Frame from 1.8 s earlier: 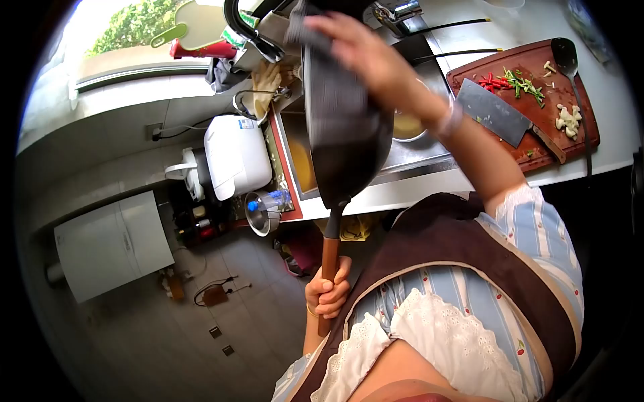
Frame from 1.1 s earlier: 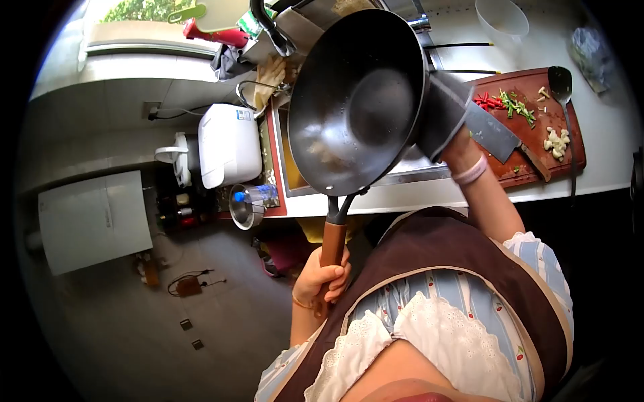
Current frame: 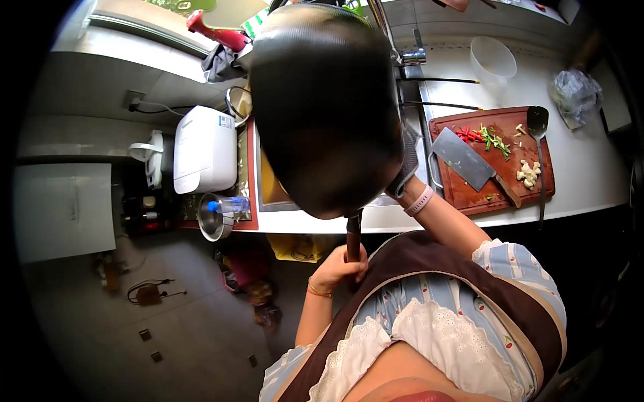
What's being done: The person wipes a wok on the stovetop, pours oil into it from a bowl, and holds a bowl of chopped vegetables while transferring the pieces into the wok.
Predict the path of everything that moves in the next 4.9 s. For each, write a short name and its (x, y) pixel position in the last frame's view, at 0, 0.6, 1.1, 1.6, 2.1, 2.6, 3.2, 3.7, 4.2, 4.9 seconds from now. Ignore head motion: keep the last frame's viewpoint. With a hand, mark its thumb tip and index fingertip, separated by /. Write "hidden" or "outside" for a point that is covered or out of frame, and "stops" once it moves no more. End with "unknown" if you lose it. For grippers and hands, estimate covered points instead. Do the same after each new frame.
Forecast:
black wok with wooden handle: (324, 113) (382, 105) (363, 142) (351, 139) (420, 151) (544, 341) (562, 386) hidden hidden hidden
dark grey cloth: (404, 163) (412, 137) (422, 103) (334, 212) (469, 281) (515, 355) (529, 386) (564, 377) (575, 364) (575, 364)
left hand: (366, 266)/(360, 263) (350, 243)/(344, 244) (343, 273)/(336, 271) (324, 265)/(315, 259) (320, 257)/(316, 250) (464, 342)/(464, 344) (547, 381)/(547, 378) unknown
right hand: (380, 133)/(364, 127) (397, 96)/(391, 80) (379, 132)/(379, 108) (348, 178)/(350, 162) (449, 229)/(459, 212) (536, 352)/(543, 342) (542, 387)/(546, 386) (570, 382)/(570, 384) (575, 364)/(576, 362) (579, 372)/(579, 368)

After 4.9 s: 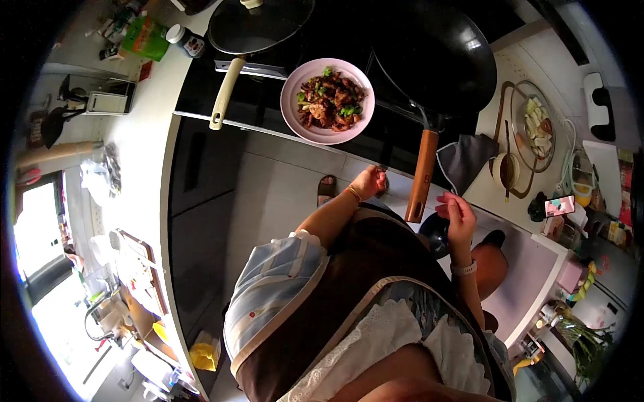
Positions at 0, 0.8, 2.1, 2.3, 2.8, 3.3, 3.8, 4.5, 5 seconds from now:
black wok with wooden handle: (433, 58) (433, 58) (433, 58) (433, 58) (433, 58) (448, 65) (442, 59) (435, 63) (435, 63)
pink plate of stir-fried food: (327, 102) (326, 104) outside outside outside outside hidden hidden hidden
left hand: (377, 164)/(383, 171) (297, 125)/(303, 127) (463, 383)/(463, 376) (446, 375)/(443, 370) (421, 335)/(418, 331) (413, 189)/(423, 195) (401, 183)/(414, 189) (299, 279)/(302, 284) (248, 224)/(249, 227)
right hand: (453, 200)/(446, 194) (407, 240)/(405, 234) (449, 392)/(453, 387) (462, 399)/(465, 395) (473, 386)/(475, 378) (428, 299)/(427, 292) (476, 194)/(481, 184) outside (461, 186)/(461, 182)

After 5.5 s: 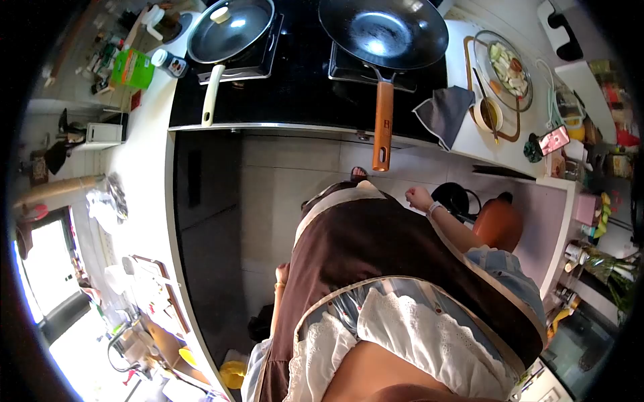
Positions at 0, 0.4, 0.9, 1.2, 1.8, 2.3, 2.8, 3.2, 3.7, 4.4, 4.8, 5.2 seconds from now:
green and white striped sponge: hidden hidden hidden hidden hidden (125, 367) (121, 383) (164, 363) (293, 347) (449, 115) (362, 0) (405, 35)
left hand: (289, 261)/(290, 265) (294, 266)/(299, 270) (303, 297)/(307, 298) (294, 319)/(296, 319) (228, 355)/(229, 353) (137, 372)/(140, 371) (126, 386)/(125, 386) (161, 368)/(161, 366) (278, 352)/(279, 349) (366, 142)/(381, 154) (378, 107)/(393, 131) (380, 108)/(394, 132)
right hand: (406, 193)/(407, 198) (411, 138)/(416, 148) (363, 195)/(373, 191) (300, 226)/(309, 216) (167, 323)/(169, 322) (150, 317)/(152, 314) (181, 344)/(181, 340) (207, 369)/(208, 362) (309, 350)/(300, 346) (461, 129)/(457, 114) (368, 7)/(370, 5) (406, 25)/(408, 20)

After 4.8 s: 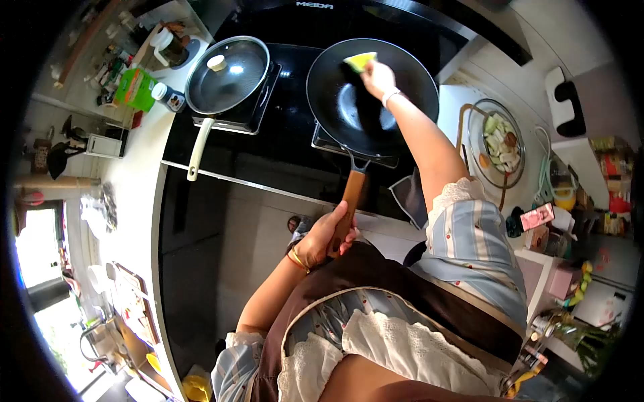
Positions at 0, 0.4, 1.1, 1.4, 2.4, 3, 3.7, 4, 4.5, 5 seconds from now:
green and white striped sponge: (359, 62) (390, 114) (353, 84) (334, 101) (349, 64) (404, 111) (366, 78) (342, 76) (307, 124) (211, 151)
left hand: (342, 200)/(354, 224) (344, 202)/(355, 225) (340, 203)/(353, 225) (344, 202)/(354, 225) (344, 201)/(356, 225) (346, 201)/(358, 224) (344, 200)/(353, 225) (342, 199)/(346, 225) (328, 204)/(345, 223) (248, 267)/(257, 270)
right hand: (363, 73)/(365, 70) (392, 106)/(395, 100) (357, 84)/(362, 82) (350, 109)/(350, 105) (356, 73)/(360, 67) (399, 104)/(404, 101) (364, 74)/(372, 68) (350, 89)/(354, 86) (316, 113)/(309, 107) (232, 153)/(241, 154)

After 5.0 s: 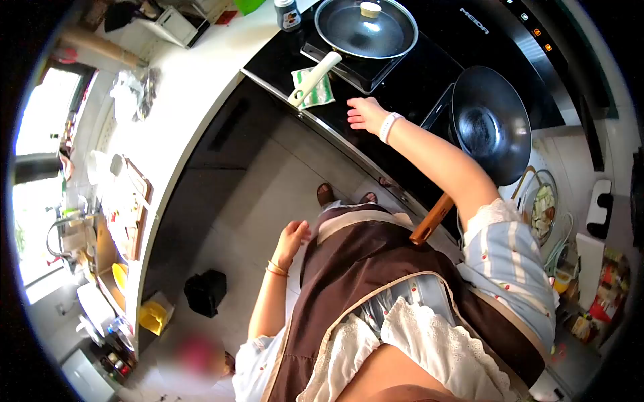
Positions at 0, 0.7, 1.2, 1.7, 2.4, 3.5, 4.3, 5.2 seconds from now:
dark grey cloth: (477, 220) (477, 220) (477, 220) (477, 220) (477, 220) (477, 220) (483, 222) (495, 221)
pair of dark chopsticks: hidden (511, 237) (511, 237) (511, 236) (518, 232) (535, 230) (528, 230) (528, 227)
left hand: (305, 221)/(308, 227) (345, 203)/(336, 201) (339, 232)/(335, 226) (374, 265)/(369, 268) (490, 249)/(486, 247) (531, 285)/(540, 289) (482, 227)/(483, 219) (496, 238)/(493, 235)
right hand: (346, 100)/(348, 105) (429, 292)/(422, 303) (421, 309)/(419, 310) (507, 266)/(503, 263) (508, 263)/(501, 263) (527, 262)/(520, 264) (518, 263)/(511, 262) (518, 260)/(512, 260)

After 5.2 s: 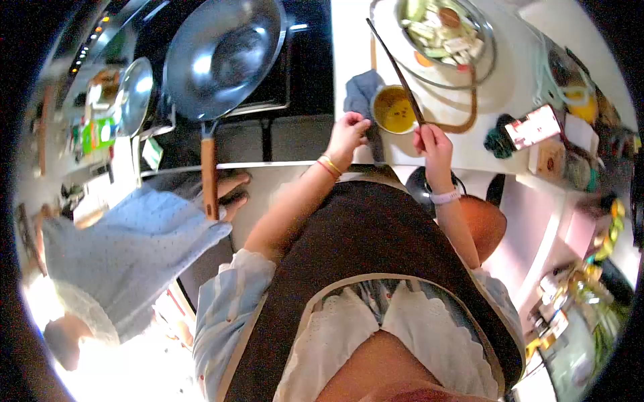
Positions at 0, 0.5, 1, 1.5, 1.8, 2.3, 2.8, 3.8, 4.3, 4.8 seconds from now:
dark grey cloth: (362, 100) (361, 116) (361, 116) (361, 116) (361, 116) (362, 111) (365, 114) (371, 124) (366, 135) (360, 142)
pair of dark chopsticks: (395, 71) (283, 151) (214, 162) (192, 128) (193, 117) (198, 135) hidden hidden hidden hidden
left hand: (369, 121)/(364, 120) (289, 203)/(290, 205) (241, 180)/(248, 175) (202, 151)/(202, 153) (198, 143)/(197, 144) (238, 185)/(235, 183) (354, 95)/(348, 87) (370, 86)/(380, 87) (363, 94)/(370, 97) (350, 96)/(361, 98)
right hand: (424, 127)/(415, 132) (322, 163)/(324, 169) (252, 188)/(258, 191) (295, 180)/(298, 179) (316, 182)/(317, 182) (377, 162)/(386, 163) (412, 142)/(414, 142) (416, 129)/(417, 126) (419, 126)/(420, 123) (418, 122)/(420, 116)

